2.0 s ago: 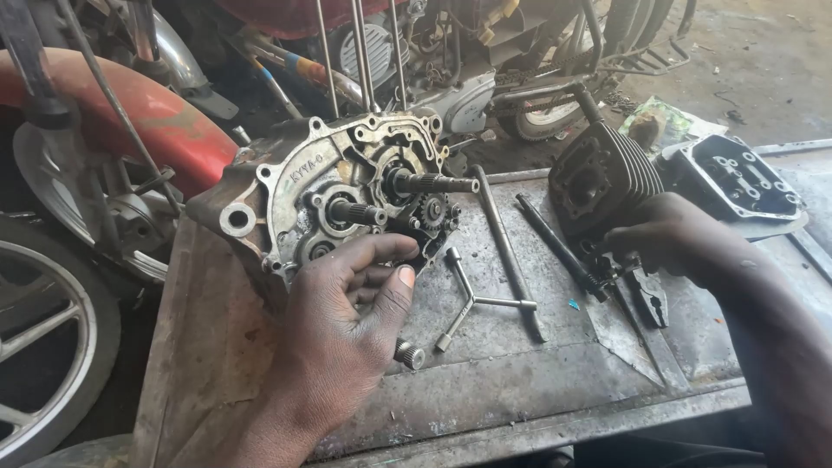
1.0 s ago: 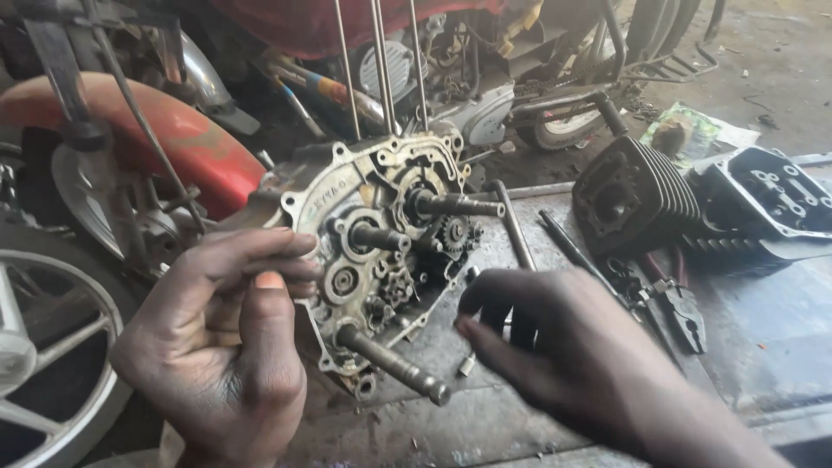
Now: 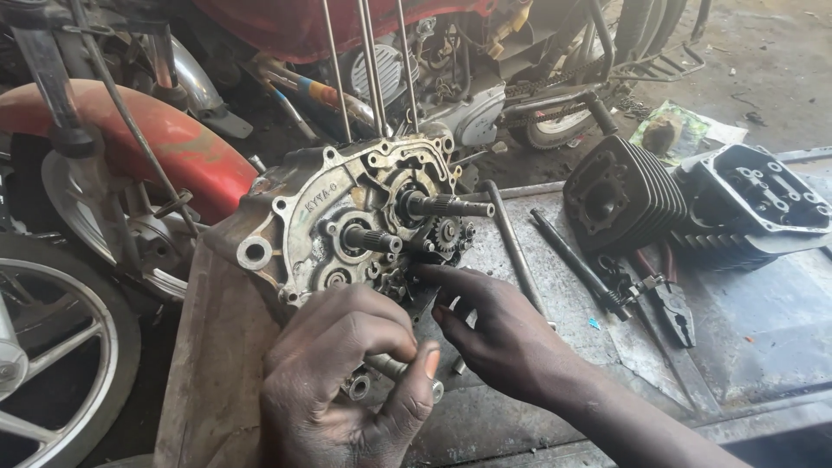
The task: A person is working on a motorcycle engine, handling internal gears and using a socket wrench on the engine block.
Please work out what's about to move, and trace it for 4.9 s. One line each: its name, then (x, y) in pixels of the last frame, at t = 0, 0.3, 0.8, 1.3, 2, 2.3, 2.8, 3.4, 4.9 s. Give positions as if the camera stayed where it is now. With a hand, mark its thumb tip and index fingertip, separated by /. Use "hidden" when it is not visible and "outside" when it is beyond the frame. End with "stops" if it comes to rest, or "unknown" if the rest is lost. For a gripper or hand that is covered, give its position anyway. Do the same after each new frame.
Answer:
small star-shaped gear: (391, 288) (391, 288) (391, 288) (391, 287) (390, 286) (389, 286) (391, 287) (393, 288) (417, 284)
left hand: (434, 339)/(411, 370) (439, 343)/(447, 339) (315, 297)/(335, 279) (273, 261)/(261, 221) (278, 253)/(247, 212) stops
right hand: (437, 312)/(412, 268) (428, 322)/(409, 277) (403, 298)/(395, 275) (402, 304)/(395, 290) (393, 298)/(399, 304) (386, 296)/(399, 303) (399, 308)/(409, 306) (381, 316)/(397, 273) (410, 306)/(409, 276)

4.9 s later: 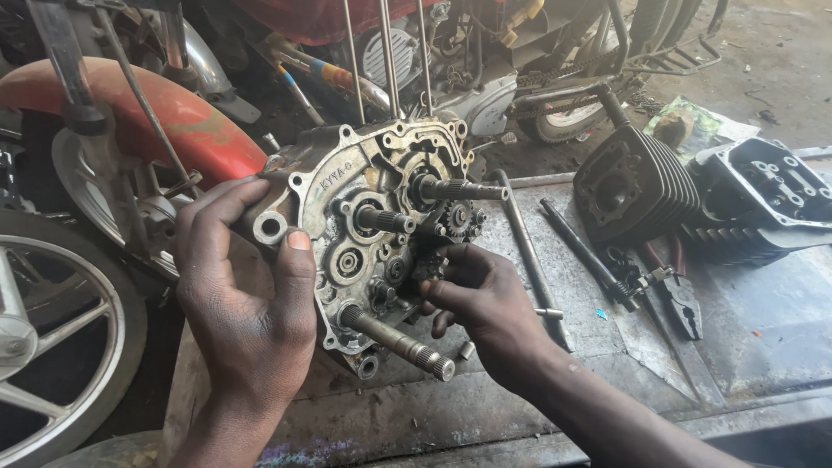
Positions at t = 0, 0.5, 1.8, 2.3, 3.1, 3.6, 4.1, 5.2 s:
small star-shaped gear: (430, 268) (437, 268) (426, 290) (416, 282) (408, 278) stops
left hand: (294, 235)/(264, 190) (295, 234)/(262, 189) (414, 295)/(424, 278) (411, 289)/(420, 263) (395, 288)/(401, 259) (403, 289)/(407, 267) (402, 287)/(409, 269) (401, 285)/(403, 265)
right hand: (420, 291)/(420, 262) (443, 296)/(440, 252) (436, 316)/(418, 252) (452, 265)/(431, 259) (409, 287)/(417, 296) (400, 283)/(407, 285) (397, 293)/(408, 277) (401, 291)/(408, 274)

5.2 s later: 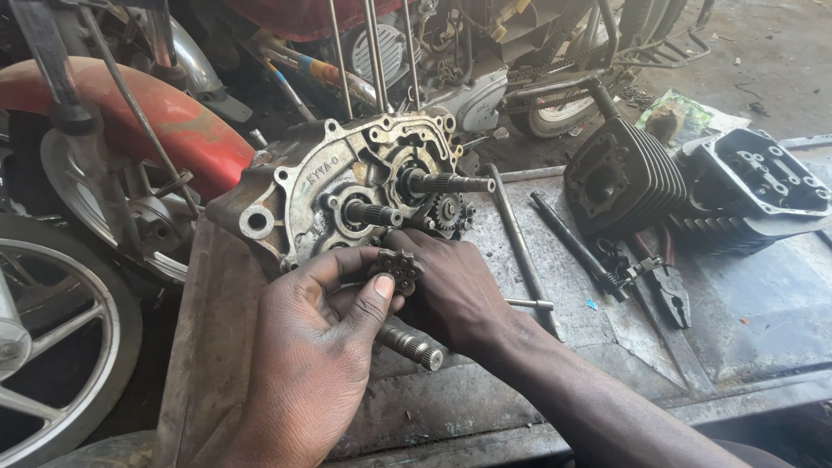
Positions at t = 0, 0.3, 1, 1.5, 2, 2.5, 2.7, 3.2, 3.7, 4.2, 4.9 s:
small star-shaped gear: (398, 270) (398, 272) (402, 257) (406, 259) (406, 255) (406, 254) (406, 254) (410, 258) (422, 268) (419, 268) (534, 226)
left hand: (391, 278)/(392, 258) (391, 276)/(393, 259) (395, 273)/(392, 258) (404, 280)/(398, 262) (405, 278)/(404, 259) (402, 273)/(403, 257) (401, 276)/(405, 256) (399, 275)/(403, 254) (409, 286)/(410, 253) (407, 283)/(411, 255) (405, 286)/(402, 244)
right hand: (393, 285)/(399, 268) (389, 285)/(402, 268) (434, 282)/(446, 295) (418, 275)/(430, 287) (417, 267)/(425, 276) (419, 266)/(428, 245) (418, 269)/(412, 246) (423, 282)/(402, 232) (428, 289)/(409, 257) (426, 287)/(407, 263) (546, 239)/(534, 213)

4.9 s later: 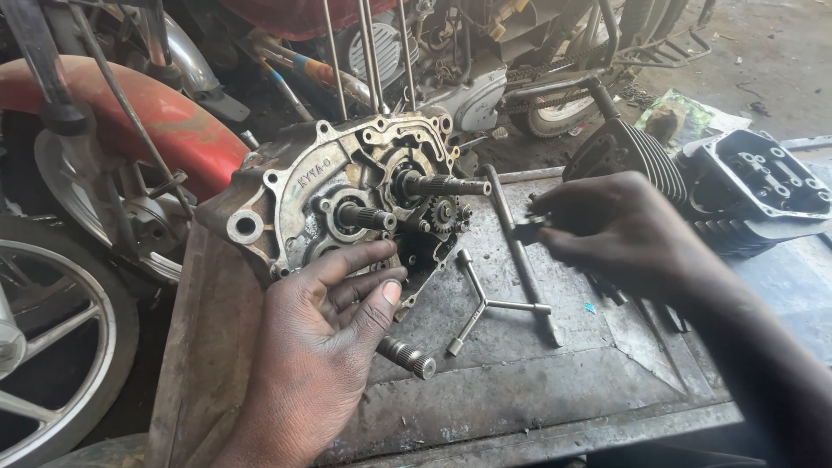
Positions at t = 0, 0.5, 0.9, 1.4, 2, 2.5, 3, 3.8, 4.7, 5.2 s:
small star-shaped gear: (530, 229) (566, 261) (566, 260) (565, 259) (564, 257) (564, 257) hidden hidden hidden hidden
Y-shaped socket wrench: (484, 303) (484, 303) (484, 303) (484, 303) (487, 305) (490, 319) (506, 265) (528, 224) (526, 230) (525, 231)
left hand: (398, 290)/(395, 247) (399, 297)/(399, 254) (374, 285)/(384, 246) (209, 227)/(206, 214) (282, 233)/(214, 186) (279, 231)/(203, 184) (278, 229)/(205, 183) (293, 243)/(184, 183) (325, 269)/(198, 177) (323, 272)/(220, 187)
right hand: (543, 242)/(531, 215) (566, 265)/(562, 257) (556, 247)/(548, 228) (477, 228)/(487, 226) (479, 278)/(476, 294) (476, 300)/(481, 308) (498, 278)/(502, 229) (543, 211)/(551, 145) (480, 220)/(477, 229) (468, 233)/(472, 244)

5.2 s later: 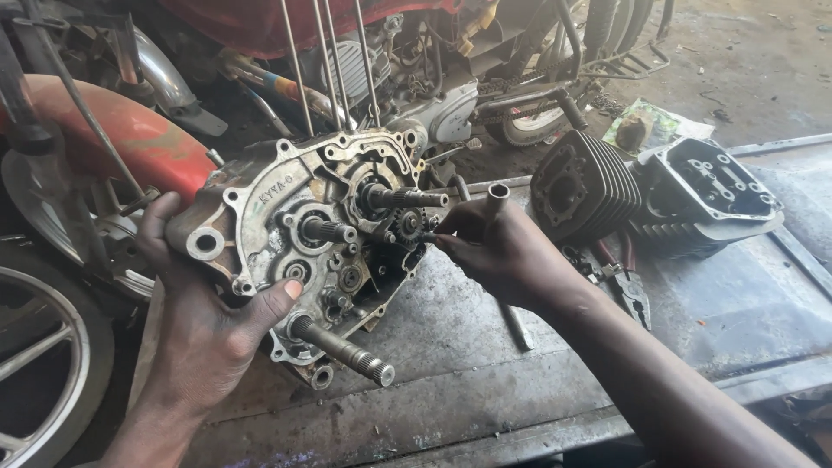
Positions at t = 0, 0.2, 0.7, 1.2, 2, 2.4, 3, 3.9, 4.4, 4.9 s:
Y-shaped socket wrench: (484, 239) (485, 239) (490, 239) (490, 239) (493, 261) (483, 258) (473, 263) (483, 272) (487, 265) (482, 260)
left hand: (291, 284)/(186, 205) (293, 284)/(170, 199) (293, 282)/(153, 207) (292, 291)/(191, 214) (278, 289)/(157, 184) (273, 278)/(252, 178) (282, 282)/(250, 179) (274, 275)/(247, 172) (274, 279)/(257, 171) (271, 278)/(256, 176)
right hand: (434, 242)/(439, 253) (436, 240)/(438, 250) (457, 233)/(440, 245) (440, 239)/(443, 240) (443, 253)/(436, 277) (433, 248)/(439, 280) (459, 274)/(461, 290) (448, 258)/(433, 266) (443, 255)/(434, 265) (435, 255)/(437, 282)

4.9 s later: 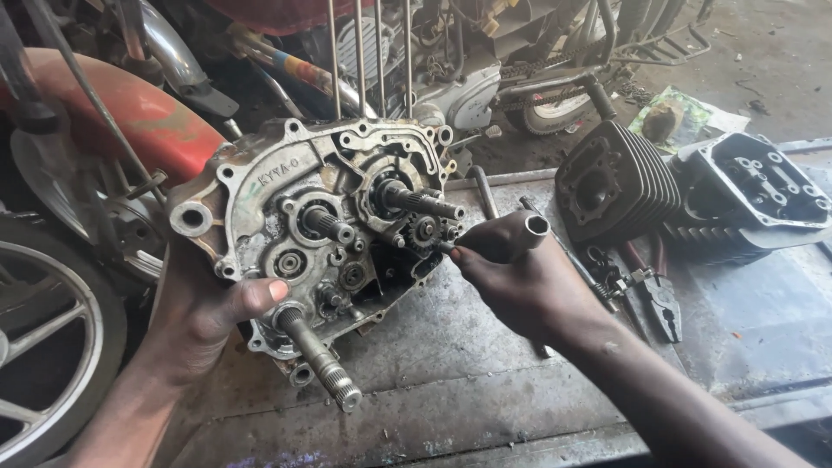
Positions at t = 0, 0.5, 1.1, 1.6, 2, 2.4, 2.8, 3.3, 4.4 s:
Y-shaped socket wrench: (507, 263) (493, 283) (479, 280) (475, 281) (478, 295) (469, 284) stops
left hand: (280, 279)/(265, 164) (274, 267)/(256, 159) (292, 287)/(235, 196) (287, 294)/(235, 194) (285, 282)/(244, 187) (285, 284)/(231, 196) (285, 281)/(238, 185) (284, 282)/(244, 182) (286, 284)/(237, 189)
right hand: (455, 254)/(456, 282) (441, 271)/(425, 281) (425, 263)/(442, 279) (420, 267)/(433, 269) (434, 303)/(415, 274) (446, 283)/(432, 263) (441, 282)/(480, 314) (480, 290)/(469, 310) (434, 253)/(427, 258)

